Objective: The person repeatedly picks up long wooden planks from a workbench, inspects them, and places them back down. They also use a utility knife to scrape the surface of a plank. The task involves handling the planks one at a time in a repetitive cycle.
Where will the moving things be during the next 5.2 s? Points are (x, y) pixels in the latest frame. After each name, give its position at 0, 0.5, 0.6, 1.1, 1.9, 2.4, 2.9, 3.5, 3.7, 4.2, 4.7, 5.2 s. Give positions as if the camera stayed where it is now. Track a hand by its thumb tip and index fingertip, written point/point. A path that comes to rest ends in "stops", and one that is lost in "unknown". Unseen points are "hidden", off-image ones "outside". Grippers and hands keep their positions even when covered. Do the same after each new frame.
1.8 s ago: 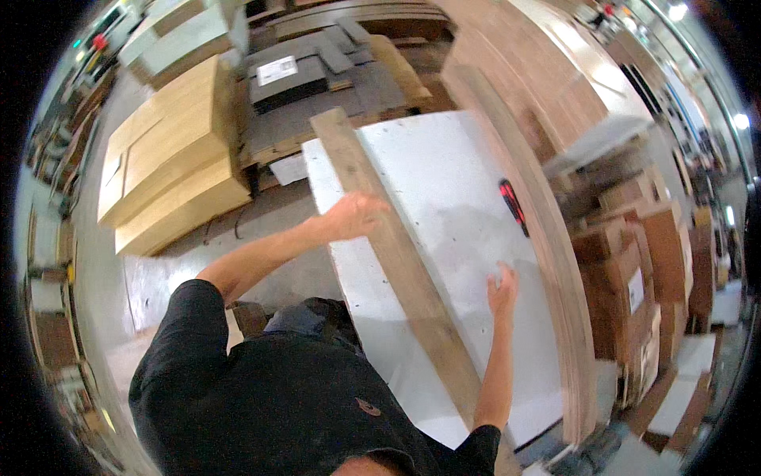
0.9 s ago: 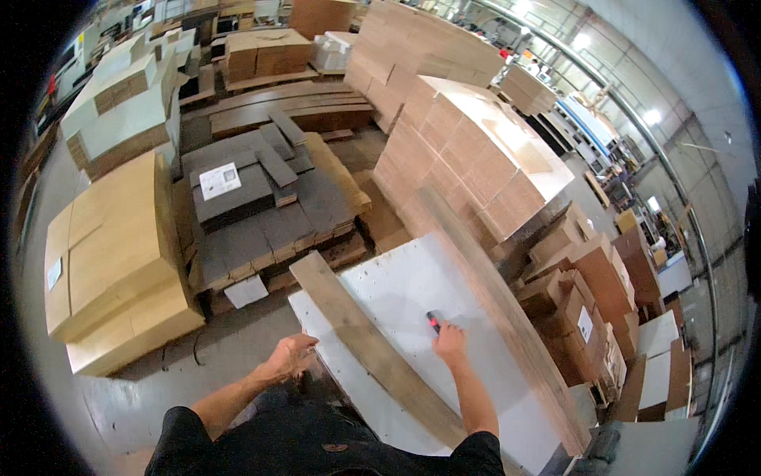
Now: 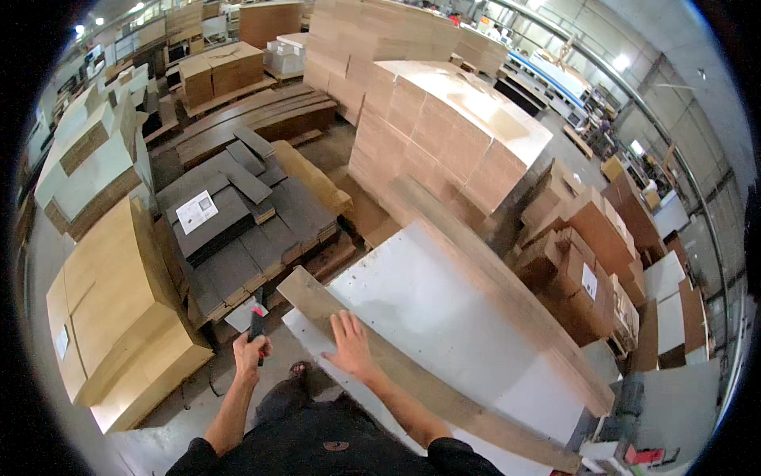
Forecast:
long wooden plank: (410, 383) (418, 379) (422, 378) (418, 349) (423, 357) (424, 361) (424, 356) (424, 349) (429, 345) (429, 349) (421, 365) (448, 384)
red and black utility knife: (257, 326) (267, 270) (274, 272) (256, 272) (267, 282) (270, 279) (271, 279) (271, 297) (269, 287) (267, 320) (244, 286) (340, 274)
left hand: (263, 338)/(262, 339) (276, 277)/(276, 272) (281, 273)/(283, 268) (262, 268)/(269, 274) (267, 287)/(273, 285) (272, 283)/(269, 296) (273, 285)/(265, 295) (272, 299)/(278, 305) (272, 288)/(275, 299) (279, 316)/(278, 328) (251, 291)/(251, 299) (332, 280)/(336, 267)
right hand: (324, 352)/(332, 316) (334, 340)/(349, 310) (337, 340)/(350, 312) (361, 310)/(366, 293) (328, 315)/(334, 286) (325, 313)/(334, 285) unknown

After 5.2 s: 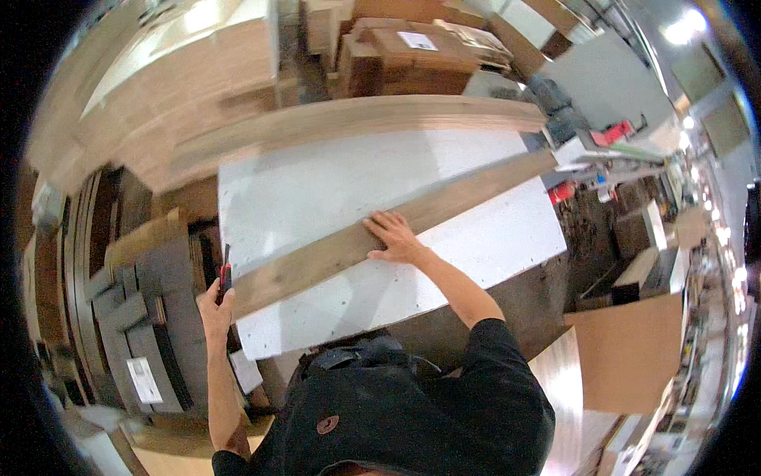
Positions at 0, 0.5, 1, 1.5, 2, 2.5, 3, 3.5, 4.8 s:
long wooden plank: (398, 224) (416, 212) (416, 213) (423, 210) (421, 210) (400, 223) (387, 248) (383, 257) (317, 282)
red and black utility knife: (225, 280) (266, 193) (272, 190) stops
left hand: (227, 290)/(217, 278) (268, 209)/(263, 192) (325, 283)/(312, 246) (330, 278)/(317, 243) (342, 267)/(329, 233) (348, 278)/(335, 244) (327, 303)/(315, 270) (217, 325)/(206, 316) (170, 313)/(183, 316)
right hand: (369, 255)/(366, 220) (360, 259)/(360, 223) (367, 245)/(368, 217) (469, 203)/(486, 196) (473, 206)/(485, 198) (408, 252)/(423, 223) (392, 270)/(374, 230) (378, 267)/(379, 244) (376, 263)/(369, 254)

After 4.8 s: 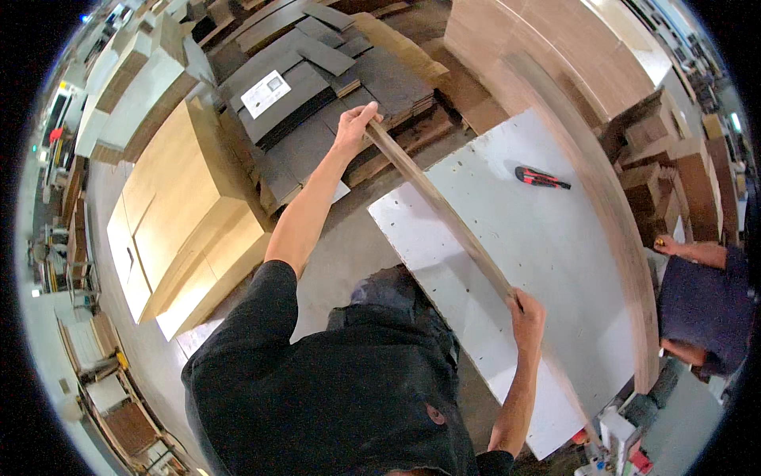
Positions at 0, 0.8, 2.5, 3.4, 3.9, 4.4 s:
long wooden plank: (482, 259) (515, 324) (531, 355) (533, 383) (535, 396) (516, 332)
left hand: (373, 105)/(376, 120) (460, 247)/(449, 245) (478, 253)/(494, 260) (379, 194)/(389, 199) (346, 196)/(347, 207) (460, 236)/(480, 236)
right hand: (513, 307)/(518, 297) (548, 397)/(561, 382) (563, 406)/(558, 396) (583, 428)/(578, 426) (586, 437)/(580, 438) (528, 375)/(555, 348)

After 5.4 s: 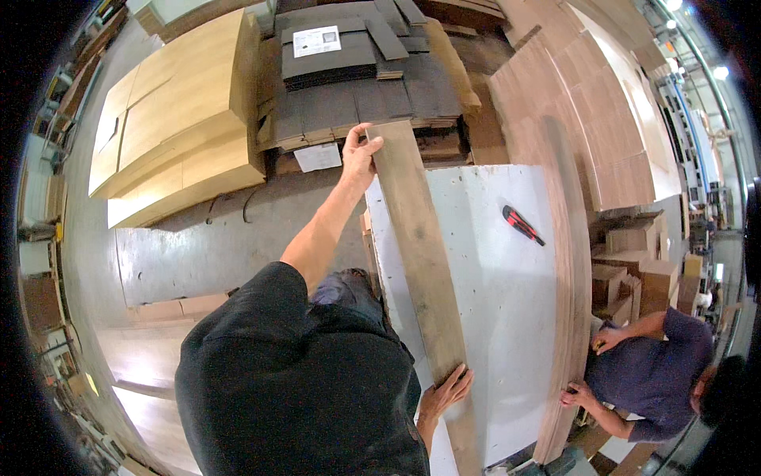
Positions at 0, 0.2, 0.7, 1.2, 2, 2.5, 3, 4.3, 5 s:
long wooden plank: (433, 295) (432, 309) (440, 336) (469, 361) (443, 407) (343, 412) (281, 392) (219, 379) (219, 373)
left hand: (380, 140)/(369, 126) (371, 134)/(366, 132) (394, 114)/(388, 117) (435, 73)/(420, 81) (505, 152)/(499, 145) (576, 267)/(570, 257) (521, 374)/(524, 354) (286, 378)/(290, 375) (281, 376)/(286, 373)
right hand: (447, 380)/(462, 365) (444, 383)/(458, 364) (448, 377)/(455, 366) (476, 416)/(487, 415) (436, 443)/(444, 424) (300, 434)/(316, 425) (228, 384)/(237, 376) (217, 377)/(205, 371) (209, 376)/(199, 367)

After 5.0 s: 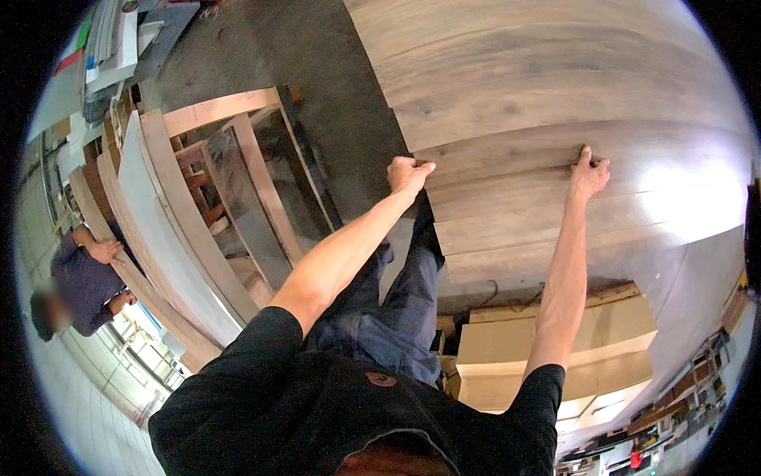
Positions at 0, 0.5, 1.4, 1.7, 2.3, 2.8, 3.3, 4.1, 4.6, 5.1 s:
left hand: (431, 165)/(424, 168) (422, 205)/(412, 208) (259, 341)/(252, 343) (274, 343)/(266, 346) (277, 344)/(267, 346) (250, 328)/(242, 330) stops
right hand: (585, 146)/(603, 158) (568, 148)/(582, 151) (256, 161)/(255, 140) (192, 213)/(177, 194) (199, 229)/(182, 207) (196, 234)/(181, 211) (188, 210)/(173, 189) (186, 196)/(173, 174) (187, 193)/(174, 168) (185, 189)/(174, 167)

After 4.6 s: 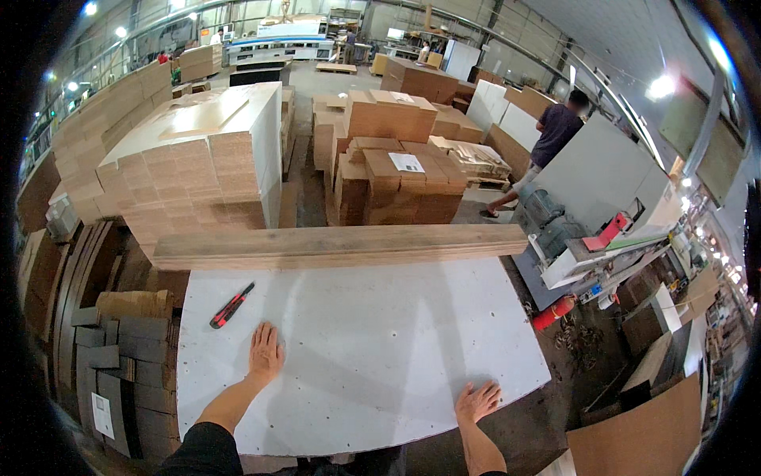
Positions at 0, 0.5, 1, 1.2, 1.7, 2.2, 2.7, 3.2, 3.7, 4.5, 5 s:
left hand: (280, 348)/(274, 329) (281, 349)/(276, 330) (286, 348)/(280, 330) (286, 348)/(280, 329) (282, 350)/(276, 331) (268, 345)/(266, 330) (263, 329)/(259, 312) (266, 328)/(260, 311) (267, 347)/(263, 326) (283, 348)/(277, 330) (283, 348)/(278, 330)

